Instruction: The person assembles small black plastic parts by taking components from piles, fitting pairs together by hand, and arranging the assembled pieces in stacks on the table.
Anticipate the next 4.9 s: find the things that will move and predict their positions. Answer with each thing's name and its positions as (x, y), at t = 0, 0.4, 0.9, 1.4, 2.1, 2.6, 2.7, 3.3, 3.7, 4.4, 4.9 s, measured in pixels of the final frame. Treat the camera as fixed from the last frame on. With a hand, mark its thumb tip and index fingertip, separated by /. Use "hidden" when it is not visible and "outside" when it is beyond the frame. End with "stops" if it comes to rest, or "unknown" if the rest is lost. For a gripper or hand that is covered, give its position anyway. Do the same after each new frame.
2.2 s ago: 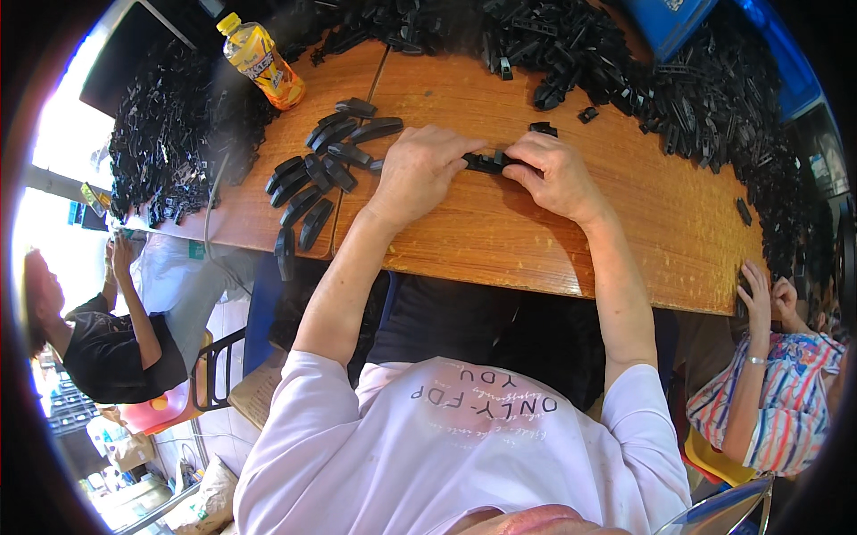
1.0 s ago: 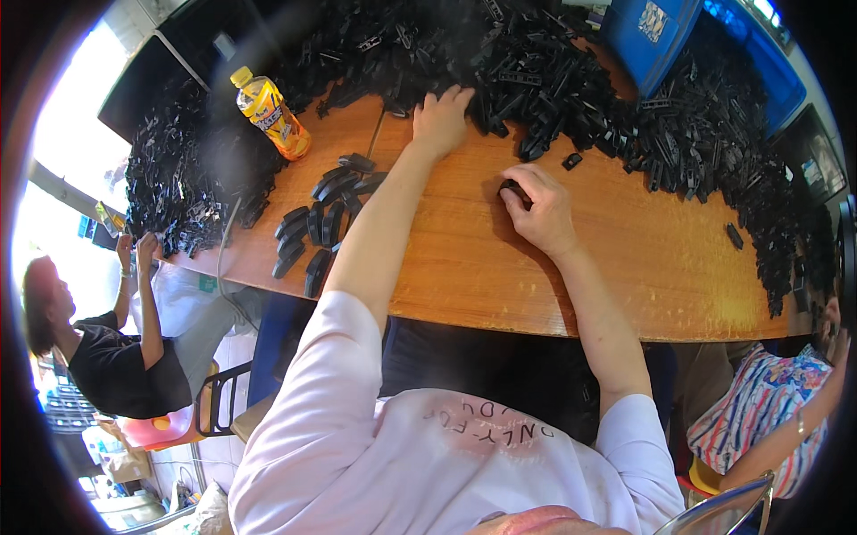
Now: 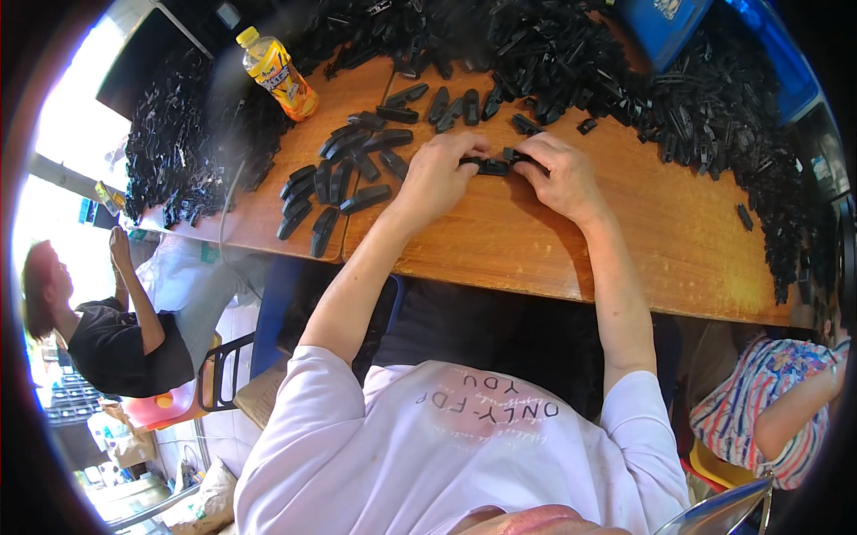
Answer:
black plastic clip body: (485, 166) (478, 167) (436, 165) (414, 172) (414, 172) hidden hidden hidden hidden hidden hidden
black plastic clip body: (528, 126) (528, 126) (528, 126) (529, 142) (476, 153) (482, 168) (482, 169) (456, 167) (363, 194) (338, 198) (338, 198)
black plastic clip body: (471, 107) (471, 107) (471, 107) (471, 107) (471, 107) (471, 107) (471, 107) (471, 107) (471, 107) (472, 143) (485, 159)
small black plastic insert: hidden hidden (574, 154) (559, 154) (538, 160) (519, 171) (518, 171) hidden hidden hidden hidden
small black plastic insert: hidden hidden hidden hidden hidden hidden hidden hidden (531, 145) (524, 156) (512, 160)
left hand: (475, 165)/(481, 145) (470, 167)/(475, 142) (418, 165)/(435, 141) (524, 148)/(532, 133) (473, 167)/(478, 141) (473, 169)/(480, 143) (472, 169)/(479, 144) (443, 174)/(447, 151) (349, 201)/(355, 172) (461, 148)/(464, 136) (472, 160)/(485, 144)
right hand: (522, 164)/(520, 150) (505, 177)/(510, 168) (581, 156)/(576, 142) (550, 156)/(551, 140) (530, 165)/(535, 151) (516, 176)/(515, 165) (513, 178)/(515, 168) (570, 141)/(561, 118) (536, 148)/(533, 132) (516, 161)/(521, 151) (509, 169)/(513, 159)

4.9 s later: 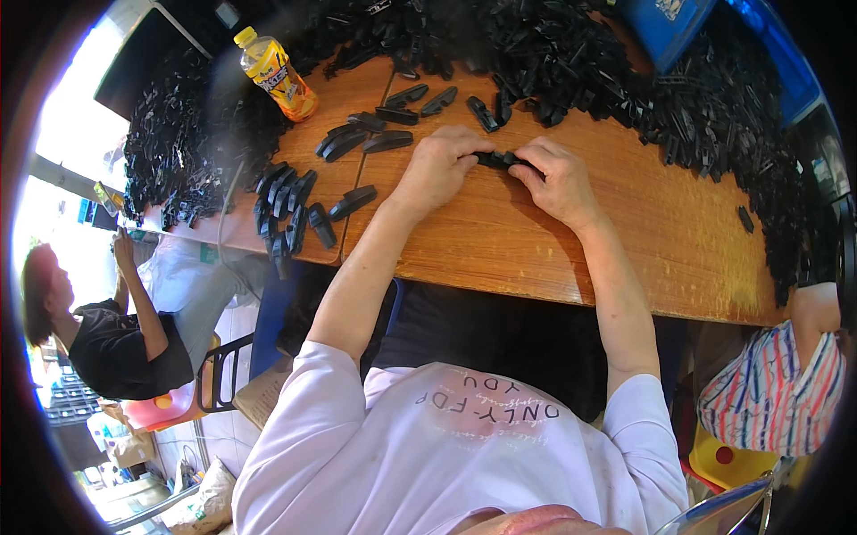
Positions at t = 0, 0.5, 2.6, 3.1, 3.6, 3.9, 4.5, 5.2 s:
black plastic clip body: hidden hidden hidden (381, 157) (388, 164) (388, 164) (442, 140) (461, 182)
left hand: (477, 160)/(490, 143) (472, 162)/(491, 137) (416, 134)/(420, 104) (425, 194)/(439, 168) (507, 188)/(502, 174) (486, 163)/(484, 152) (421, 157)/(423, 152) (446, 182)/(452, 164)
right hand: (514, 169)/(519, 159) (509, 168)/(518, 166) (509, 189)/(493, 175) (518, 176)/(508, 161) (528, 171)/(517, 154) (516, 177)/(506, 161) (502, 194)/(493, 173) (498, 188)/(500, 175)

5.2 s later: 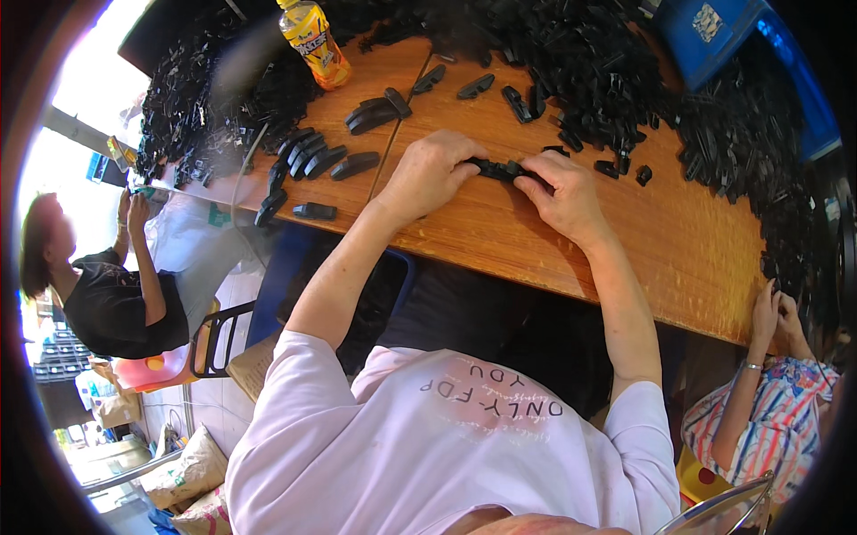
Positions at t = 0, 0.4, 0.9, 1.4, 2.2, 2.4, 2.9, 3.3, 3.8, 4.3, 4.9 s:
black plastic clip body: (489, 169) (493, 172) (494, 177) (472, 172) (374, 161) stops
black plastic clip body: (517, 103) (517, 103) (517, 103) (517, 103) (519, 145) (512, 158) (504, 160) (500, 162) (394, 136) stops
black plastic clip body: (475, 87) (475, 87) (475, 87) (475, 87) (475, 87) (475, 87) (475, 87) (475, 87) (484, 85) (487, 157) (496, 163)
small black plastic insert: (554, 151) (554, 151) (554, 151) (553, 156) (550, 164) (544, 162) (535, 166) hidden hidden hidden hidden
small black plastic insert: hidden hidden hidden hidden hidden hidden hidden hidden (556, 145) (550, 156) (533, 169)
left hand: (473, 167)/(480, 150) (480, 170)/(491, 151) (481, 177)/(494, 156) (447, 177)/(458, 159) (493, 141)/(509, 135) (494, 157)/(505, 143) (498, 164)/(513, 146) (500, 168)/(513, 146) (471, 94)/(478, 73) (479, 139)/(472, 131) (497, 169)/(511, 143)
right hand: (524, 179)/(527, 167) (528, 188)/(531, 179) (523, 185)/(541, 185) (531, 170)/(535, 160) (545, 169)/(547, 156) (542, 169)/(544, 160) (539, 178)/(542, 168) (520, 173)/(527, 168) (559, 153)/(558, 143) (547, 154)/(553, 147) (525, 175)/(533, 166)

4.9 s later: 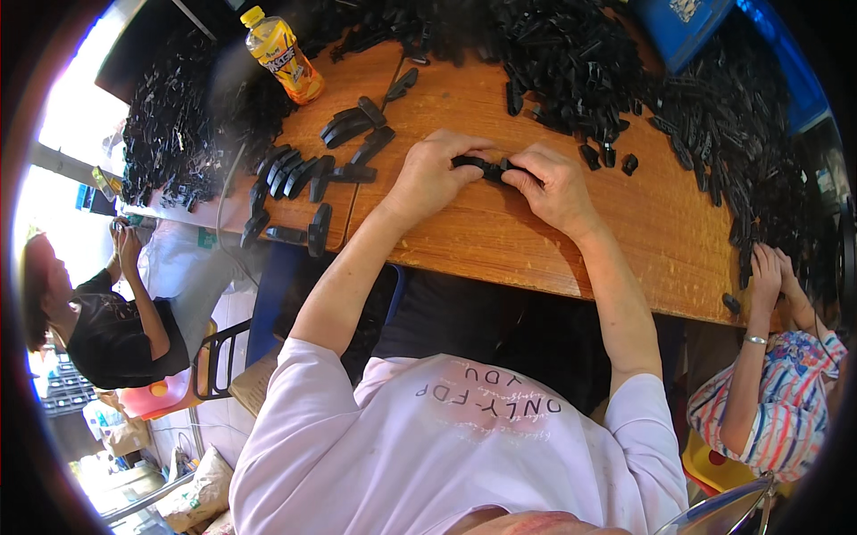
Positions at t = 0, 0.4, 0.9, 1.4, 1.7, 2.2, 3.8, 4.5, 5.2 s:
black plastic clip body: (475, 165) (479, 165) (385, 135) (351, 157) stops
black plastic clip body: (402, 84) (402, 84) (402, 84) (425, 104) (439, 117) (472, 163) (393, 136) stops
black plastic clip body: hidden hidden hidden hidden hidden hidden (517, 90) (488, 154) (492, 160)
left hand: (477, 170)/(490, 143) (479, 171)/(492, 144) (377, 150)/(374, 130) (419, 87)/(405, 78) (446, 119)/(424, 121) (458, 165)/(470, 149) (506, 106)/(506, 84) (476, 155)/(482, 130) (485, 162)/(493, 142)
right hand: (506, 174)/(514, 164) (497, 179)/(507, 174) (576, 146)/(588, 151) (529, 160)/(533, 146) (527, 164)/(535, 157) (516, 169)/(522, 157) (572, 154)/(574, 145) (533, 165)/(535, 158) (521, 174)/(528, 168)

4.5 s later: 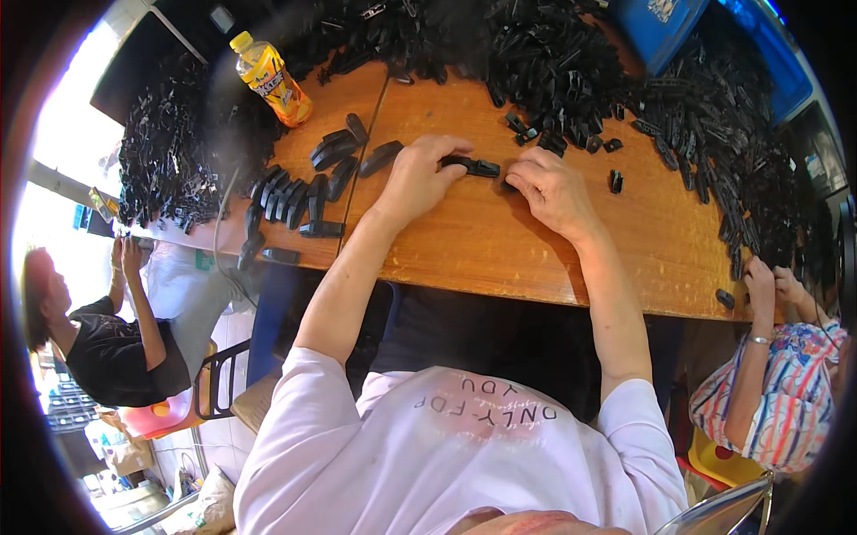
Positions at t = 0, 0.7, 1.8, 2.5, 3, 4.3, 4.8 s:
black plastic clip body: (471, 166) (475, 171) (391, 147) (391, 147) (391, 147) hidden hidden
black plastic clip body: hidden hidden hidden (430, 155) (479, 180) (369, 152) (369, 152)
left hand: (460, 168)/(465, 143) (469, 174)/(476, 154) (480, 111)/(480, 92) (417, 169)/(415, 162) (466, 185)/(475, 167) (455, 179)/(475, 155) (455, 178)/(463, 156)
right hand: (516, 174)/(518, 167) (505, 183)/(511, 177) (533, 171)/(524, 158) (503, 186)/(507, 172) stops

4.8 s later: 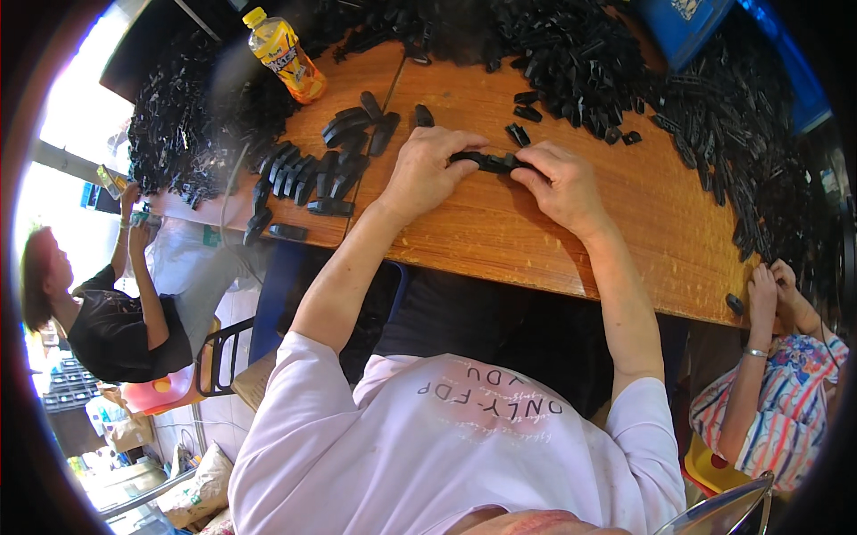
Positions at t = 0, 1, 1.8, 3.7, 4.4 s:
black plastic clip body: (479, 160) (414, 136) (394, 144) stops
black plastic clip body: hidden hidden (526, 115) (439, 172) (378, 175)
black plastic clip body: hidden hidden hidden (451, 131) (483, 158)
left hand: (471, 164)/(481, 141) (404, 145)/(407, 124) (516, 126)/(519, 94) (426, 185)/(427, 163) (473, 161)/(479, 138)
right hand: (519, 172)/(522, 160) (550, 158)/(542, 133) (557, 150)/(556, 139) (508, 195)/(507, 175) (542, 157)/(545, 145)

